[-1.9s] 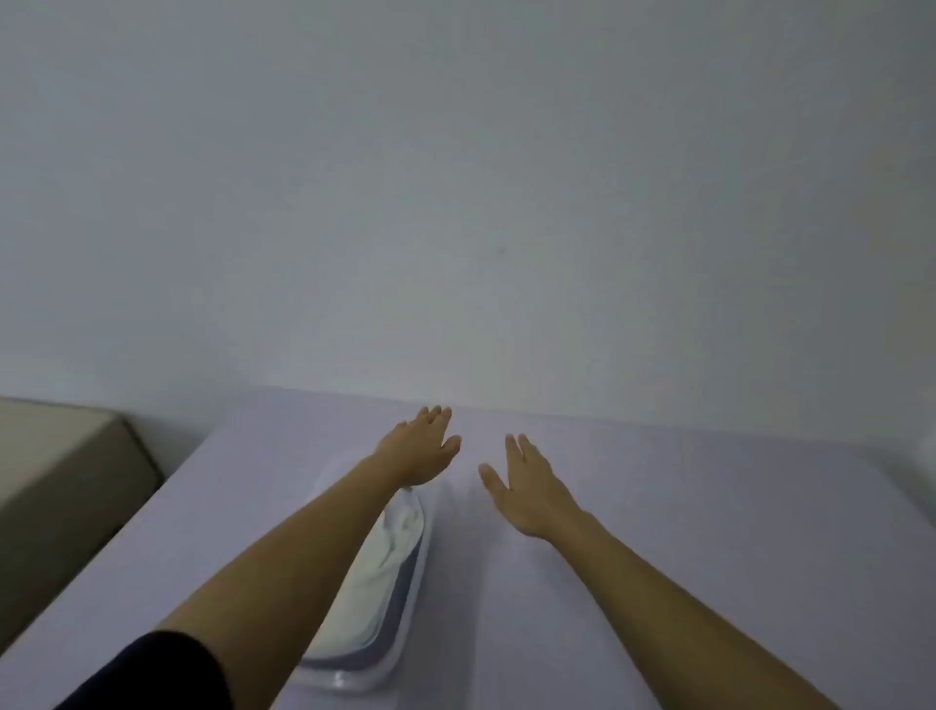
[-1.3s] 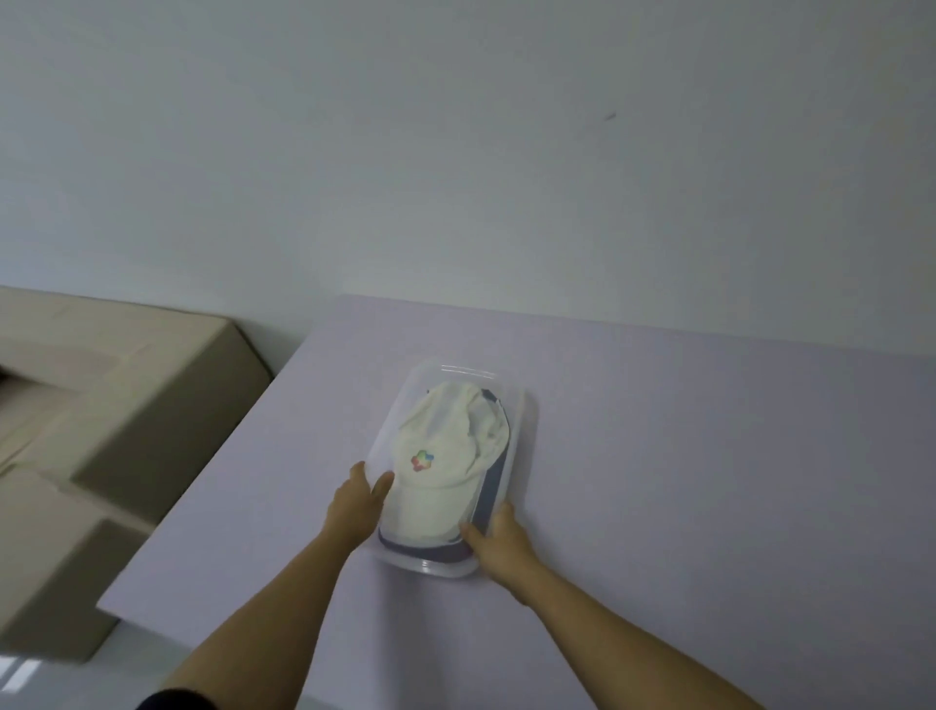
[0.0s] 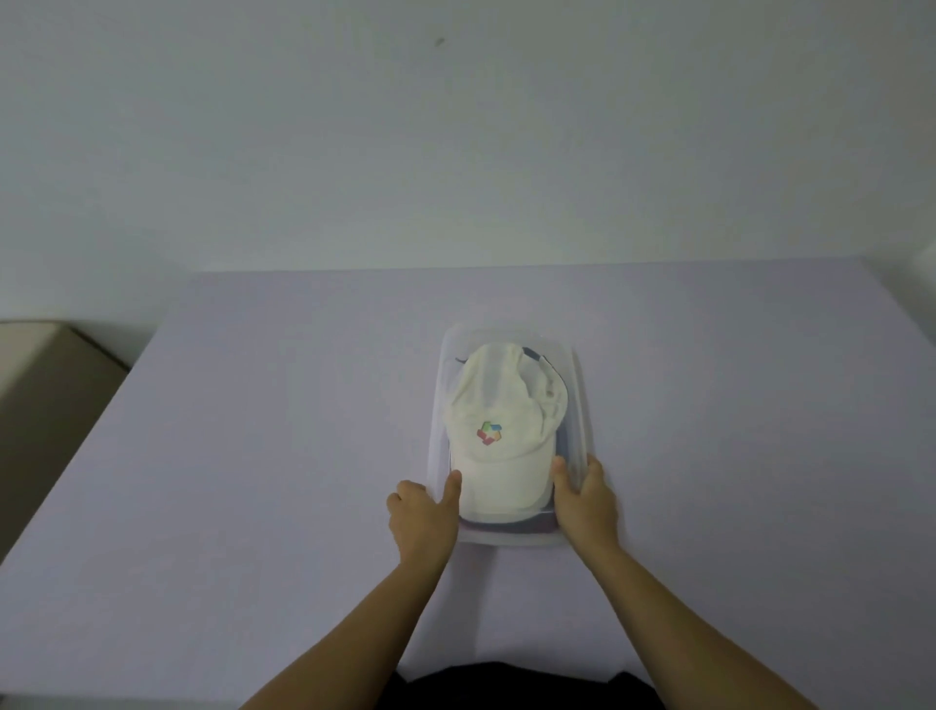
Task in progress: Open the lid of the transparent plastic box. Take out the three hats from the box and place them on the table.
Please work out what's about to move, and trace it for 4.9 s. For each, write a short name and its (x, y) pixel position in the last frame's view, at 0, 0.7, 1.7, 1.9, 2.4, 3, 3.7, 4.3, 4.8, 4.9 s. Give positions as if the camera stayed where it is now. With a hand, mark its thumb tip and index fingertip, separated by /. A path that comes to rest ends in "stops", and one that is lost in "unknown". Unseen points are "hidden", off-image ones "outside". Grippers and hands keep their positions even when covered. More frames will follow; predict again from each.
transparent plastic lid: (507, 430) (507, 429) (344, 391) (357, 433) (373, 439) stops
white cap with colorful logo: (503, 430) (503, 431) (502, 431) (502, 431) (502, 431) (502, 431) (499, 411) (664, 354) (653, 374) (652, 365)
left hand: (453, 472)/(425, 492) (449, 470)/(424, 499) (273, 435)/(277, 429) (289, 464)/(287, 457) (318, 483)/(296, 480) (414, 442)/(400, 418) (439, 438)/(426, 419) (552, 409)/(535, 378) stops
right hand: (559, 457)/(586, 453) (561, 458)/(588, 450) (579, 486)/(587, 449) (578, 488)/(587, 450) (565, 501)/(587, 448) (529, 518)/(487, 440) (521, 459)/(497, 423) (713, 420)/(681, 374) (701, 448)/(675, 386) (682, 430)/(669, 372)

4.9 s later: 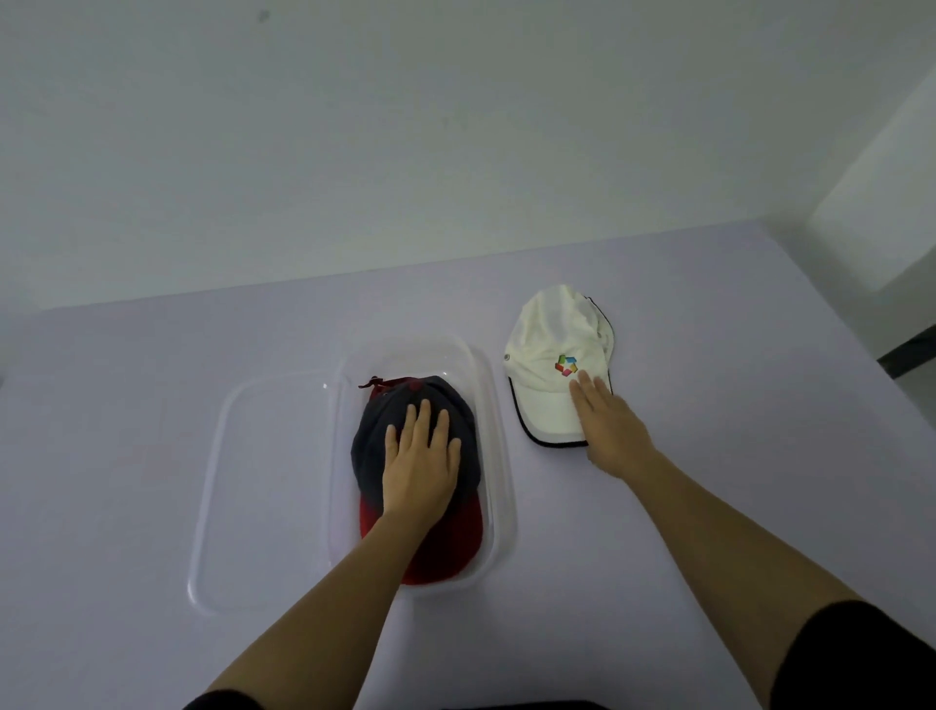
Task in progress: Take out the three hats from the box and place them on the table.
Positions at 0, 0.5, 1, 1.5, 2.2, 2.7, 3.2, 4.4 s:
dark blue cap with maroon brim: (417, 474) (424, 476) (434, 409) (606, 519) stops
red cap with black patch: hidden hidden (443, 592) (443, 592) (418, 505) (404, 489) (619, 332) (707, 384)
left hand: (451, 435)/(438, 403) (390, 423)/(380, 425) (376, 341)/(376, 355) (570, 448)/(558, 457) (403, 430)/(364, 407) (372, 400)/(372, 420) (528, 241)/(525, 273) (688, 426)/(679, 388)
right hand: (594, 430)/(576, 372) (444, 440)/(466, 420) (465, 352)/(470, 349) (635, 459)/(642, 459) (473, 499)/(497, 448) (463, 486)/(494, 442) (613, 356)/(647, 319) (708, 467)/(705, 428)

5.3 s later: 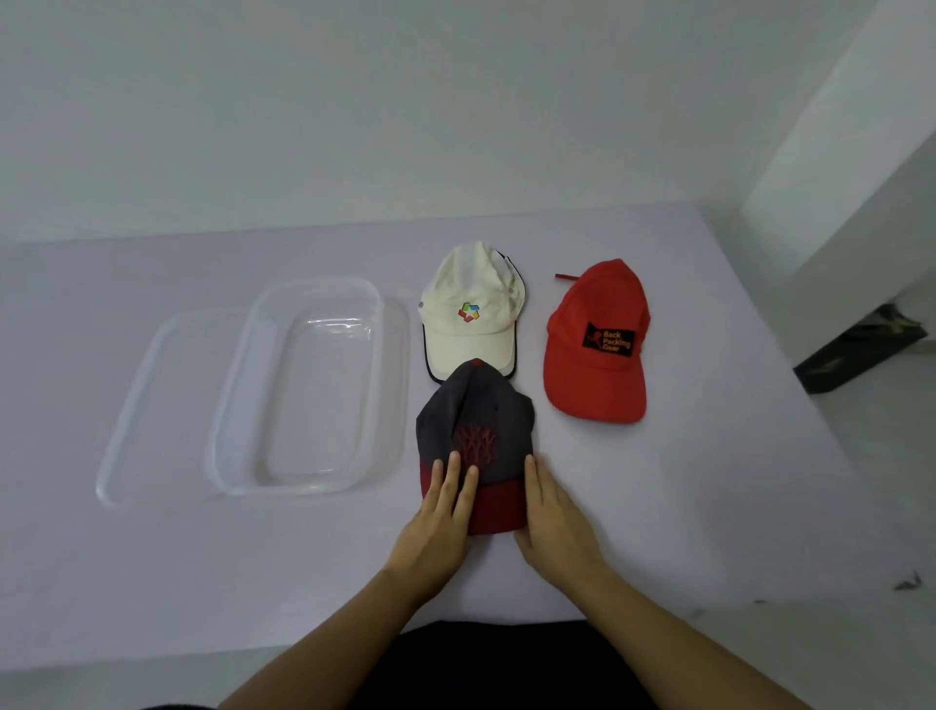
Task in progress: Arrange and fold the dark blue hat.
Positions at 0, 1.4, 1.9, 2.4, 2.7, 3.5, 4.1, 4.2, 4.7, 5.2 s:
dark blue cap with maroon brim: (475, 445) (478, 427) (473, 422) (479, 425) (480, 420) (477, 413) (480, 413) (478, 411) (479, 408) (473, 421)
left hand: (460, 536)/(465, 463) (455, 487)/(432, 424) (461, 466)/(447, 421) (467, 491)/(444, 421) (462, 479)/(448, 417) (445, 475)/(426, 409) (472, 470)/(435, 408) (469, 461)/(433, 409) (449, 475)/(427, 406) (465, 466)/(430, 415)
right hand: (521, 554)/(527, 476) (514, 483)/(519, 413) (476, 476)/(498, 414) (520, 469)/(534, 406) (506, 466)/(528, 402) (514, 471)/(523, 407) (506, 477)/(523, 403) (495, 475)/(512, 403) (513, 468)/(524, 398) (494, 477)/(499, 422)

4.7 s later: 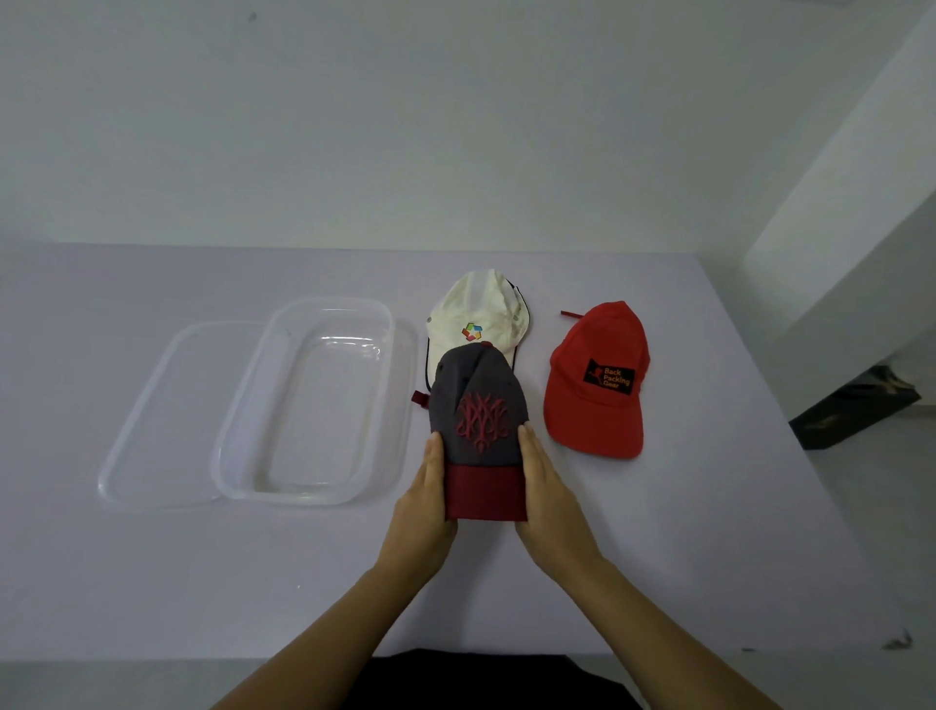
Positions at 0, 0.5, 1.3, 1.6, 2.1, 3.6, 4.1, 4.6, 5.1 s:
dark blue cap with maroon brim: (481, 430) (474, 443) (484, 462) (472, 445) (479, 477) (474, 487) (483, 488) (476, 491) (474, 496)
left hand: (448, 493)/(432, 423) (464, 486)/(434, 433) (449, 393)/(465, 396) (443, 373)/(454, 376) (468, 395)/(476, 394) (442, 434)/(449, 442) (422, 427)/(425, 443) (435, 428)/(439, 452) (433, 434)/(437, 447)
right hand: (511, 491)/(526, 422) (492, 498)/(500, 445) (521, 503)/(527, 437) (548, 482)/(543, 420) (507, 412)/(501, 408) (502, 449)/(505, 460) (510, 444)/(518, 461) (509, 442)/(512, 445) (503, 451)/(513, 464)

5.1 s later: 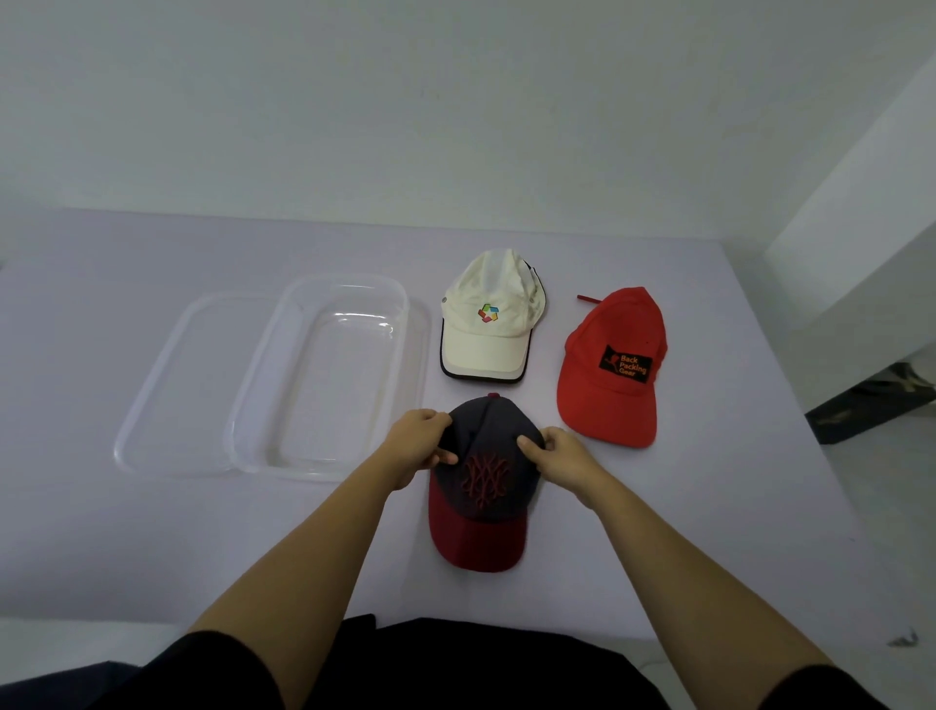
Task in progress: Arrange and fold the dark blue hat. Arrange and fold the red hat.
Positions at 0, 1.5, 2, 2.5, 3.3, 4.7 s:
dark blue cap with maroon brim: (484, 480) (479, 453) (477, 446) (479, 449) (493, 448) (493, 448)
red cap with black patch: (613, 366) (613, 366) (613, 366) (613, 366) (620, 363) (627, 414)
left hand: (445, 417)/(449, 429) (443, 501)/(459, 445) (451, 529)/(458, 458) (447, 544)/(457, 454) (573, 429)/(585, 372) (614, 460)/(592, 428)
right hand: (515, 437)/(524, 450) (528, 537)/(532, 461) (523, 544)/(529, 532) (516, 549)/(524, 534) (621, 456)/(651, 405) (658, 479)/(654, 438)

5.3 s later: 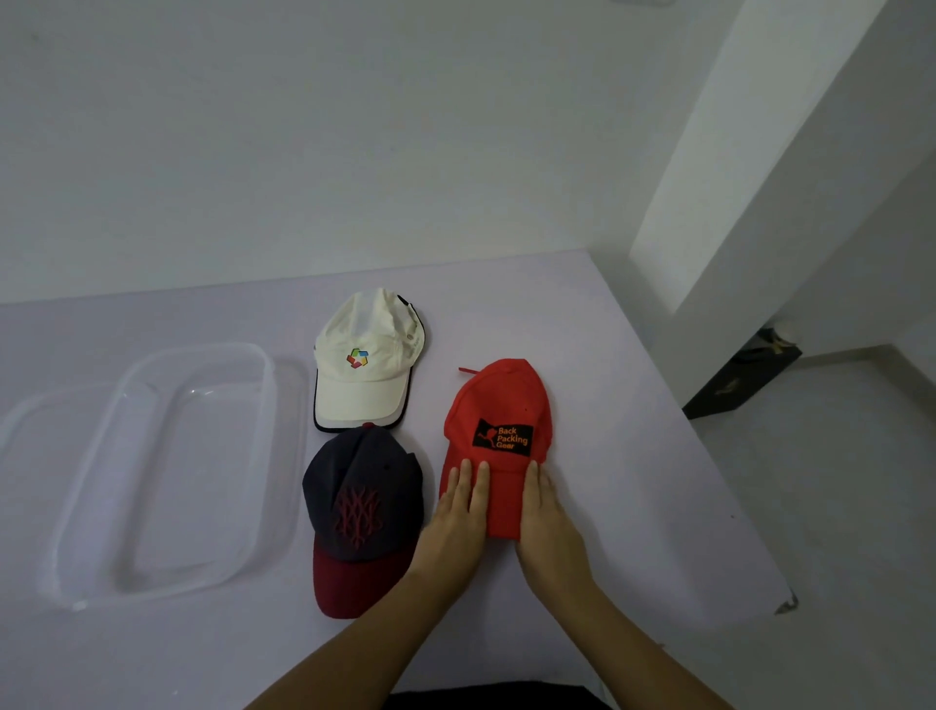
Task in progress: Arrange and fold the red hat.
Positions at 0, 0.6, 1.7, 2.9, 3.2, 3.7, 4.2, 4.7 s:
red cap with black patch: (499, 444) (498, 431) (491, 449) (498, 470) (503, 508) (503, 496) stops
left hand: (485, 518)/(469, 454) (485, 486)/(472, 445) (468, 391)/(471, 386) (472, 396)/(475, 409) (477, 442)/(459, 453) (462, 429)/(442, 422) (462, 441)/(460, 442) (465, 435)/(474, 445)
right hand: (514, 517)/(538, 460) (503, 499)/(537, 443) (510, 531)/(516, 455) (548, 391)/(517, 414) (543, 433)/(523, 460) (559, 450)/(552, 445) (534, 451)/(533, 446) (542, 447)/(538, 449)

